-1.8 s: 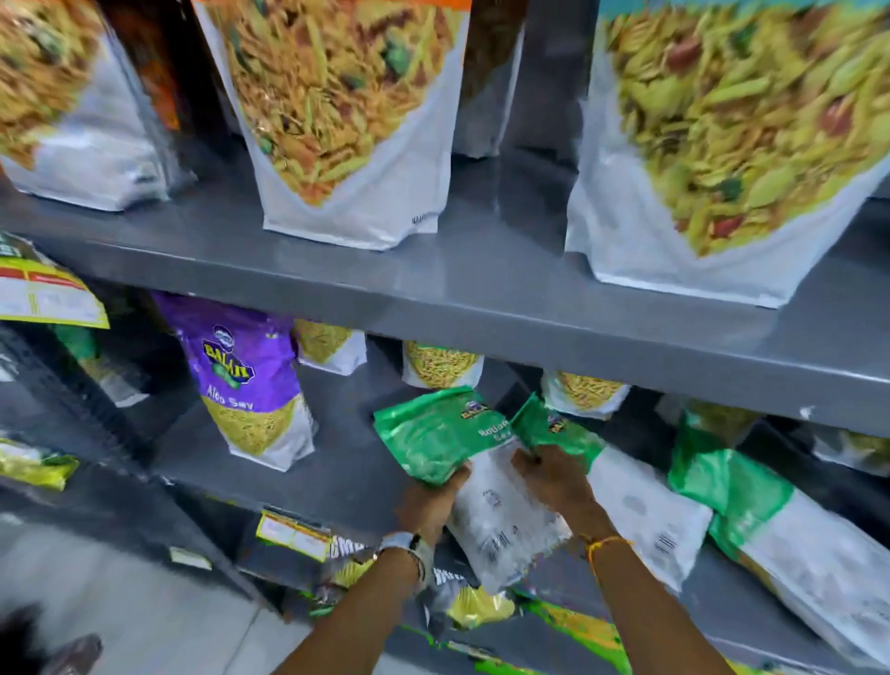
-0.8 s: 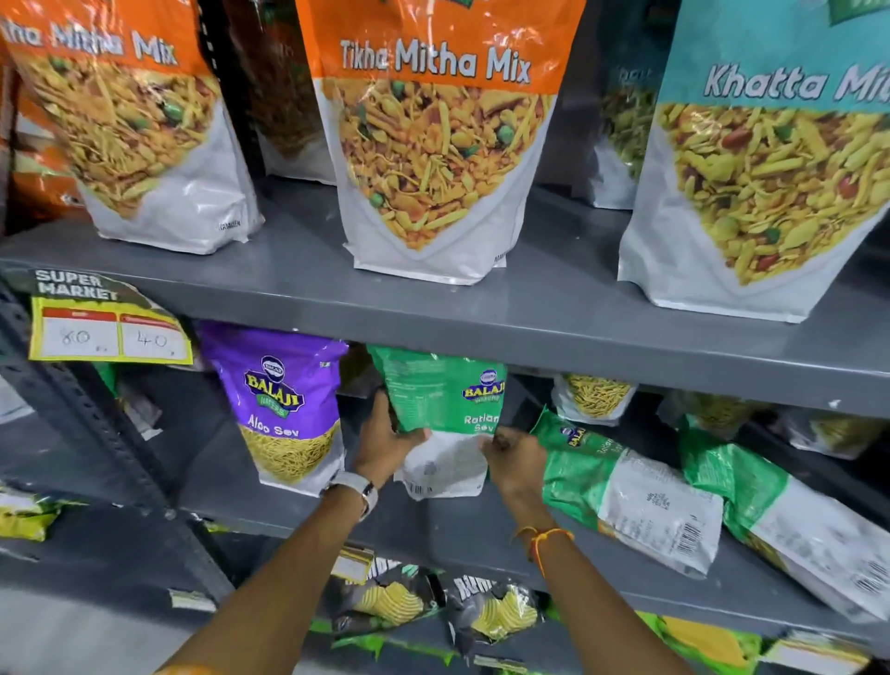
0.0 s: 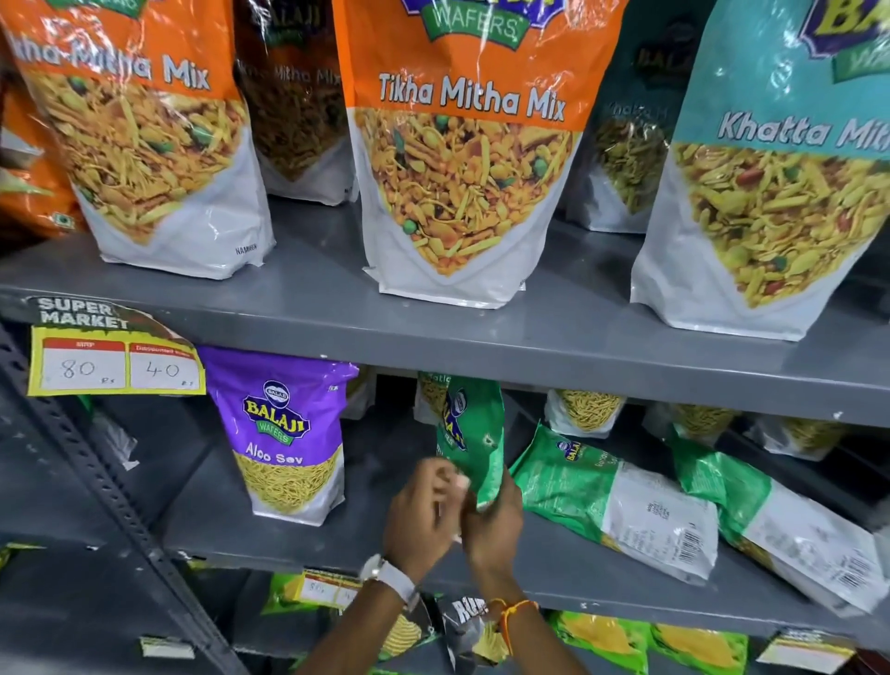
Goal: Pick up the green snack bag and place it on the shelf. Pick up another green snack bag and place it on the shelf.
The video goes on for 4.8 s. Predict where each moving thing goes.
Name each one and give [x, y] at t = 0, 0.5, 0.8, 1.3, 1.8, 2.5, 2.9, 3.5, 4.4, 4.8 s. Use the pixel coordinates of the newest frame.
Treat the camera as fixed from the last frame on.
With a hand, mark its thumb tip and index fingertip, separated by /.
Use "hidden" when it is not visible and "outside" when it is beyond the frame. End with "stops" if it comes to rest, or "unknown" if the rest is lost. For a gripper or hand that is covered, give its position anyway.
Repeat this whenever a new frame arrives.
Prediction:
green Balaji Ratlami Sev snack bag: [469, 443] [470, 454] [451, 448] [437, 450] stops
green Balaji Ratlami Sev snack bag: [619, 504] [619, 504] [619, 504] [619, 504] [619, 504] [582, 498] [583, 496] [595, 470] [613, 478] [628, 479]
left hand: [463, 475]/[452, 469] [425, 490]/[430, 439] [416, 485]/[411, 459] [403, 486]/[394, 463] [405, 492]/[398, 469] [579, 505]/[582, 546] [618, 504]/[595, 490] [594, 487]/[574, 467] [557, 442]/[556, 428] [581, 465]/[580, 447]
right hand: [466, 492]/[487, 465] [472, 507]/[491, 469] [469, 490]/[488, 469] [457, 497]/[478, 474] [458, 497]/[472, 476] [645, 472]/[639, 476] [651, 478]/[648, 481] [650, 495]/[653, 477] [607, 515]/[633, 496] [644, 528]/[649, 514]

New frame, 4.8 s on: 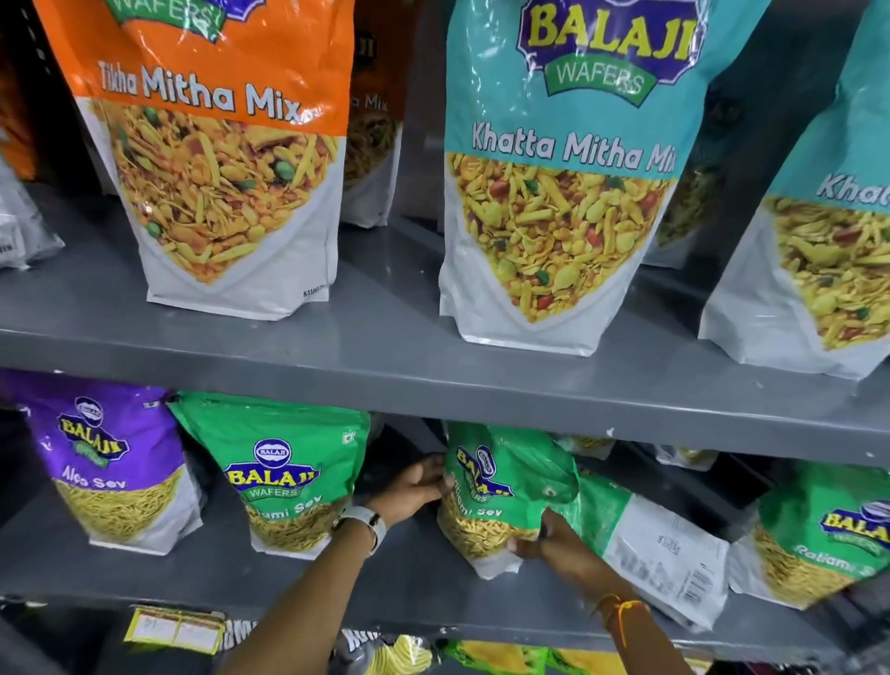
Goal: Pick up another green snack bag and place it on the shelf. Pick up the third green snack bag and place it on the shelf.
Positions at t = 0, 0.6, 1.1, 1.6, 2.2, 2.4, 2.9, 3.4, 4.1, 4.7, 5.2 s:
green Balaji Ratlami Sev snack bag: [501, 497] [461, 484] stops
green Balaji Ratlami Sev snack bag: [647, 547] [647, 547] [647, 547] [647, 547] [626, 518] [636, 500] [647, 505] [661, 509] [681, 507] [685, 504] [660, 498]
left hand: [450, 483]/[454, 464] [427, 501]/[426, 487] [430, 498]/[426, 492] [562, 549]/[560, 573] [609, 532]/[608, 538] [611, 504]/[595, 484] [609, 520]/[614, 534] [602, 477]/[583, 454] [632, 481]/[578, 452] [667, 519]/[613, 476] [615, 557]/[592, 520]
right hand: [509, 548]/[516, 533] [481, 550]/[494, 511] [481, 534]/[505, 500] [689, 500]/[684, 509] [682, 530]/[671, 527] [683, 526]/[672, 520] [674, 539]/[666, 507] [640, 553]/[663, 496] [668, 567]/[666, 503] [676, 540]/[661, 513] [655, 570]/[649, 529]

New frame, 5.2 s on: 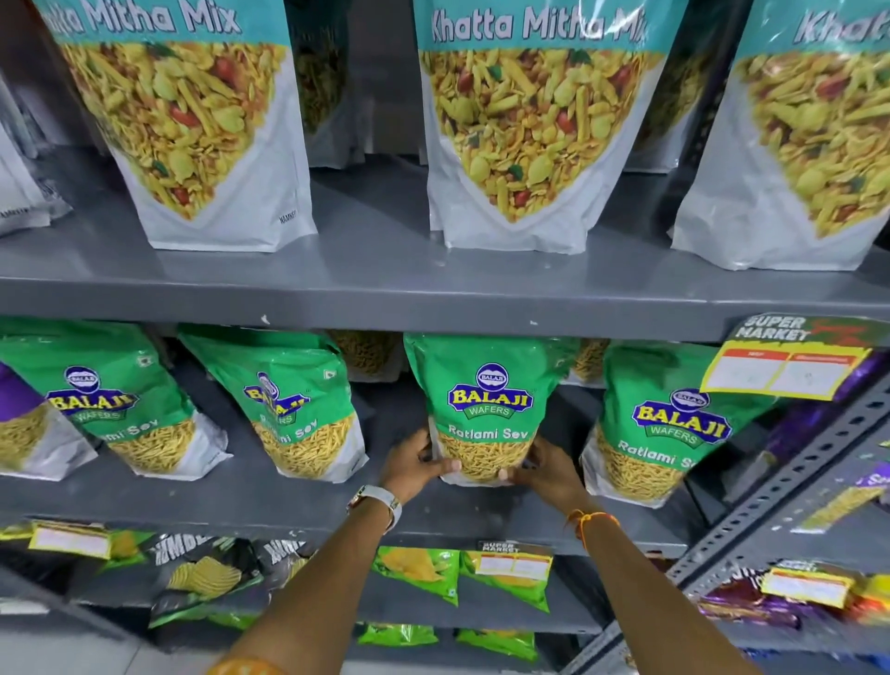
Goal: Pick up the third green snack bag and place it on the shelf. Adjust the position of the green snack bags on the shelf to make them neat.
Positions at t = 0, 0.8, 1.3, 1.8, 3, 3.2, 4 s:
green Balaji Ratlami Sev snack bag: [288, 404] [288, 404] [293, 402] [301, 409] [314, 409] stops
left hand: [458, 466]/[448, 436] [350, 497]/[338, 516] [285, 444]/[278, 424] [301, 451]/[290, 445] [130, 449]/[90, 446] [128, 437]/[118, 413] [112, 442]/[118, 433]
right hand: [500, 477]/[507, 441] [477, 518]/[501, 526] [315, 453]/[360, 416] [330, 462]/[355, 443] [172, 472]/[235, 437] [160, 450]/[221, 410] [187, 449]/[210, 447]

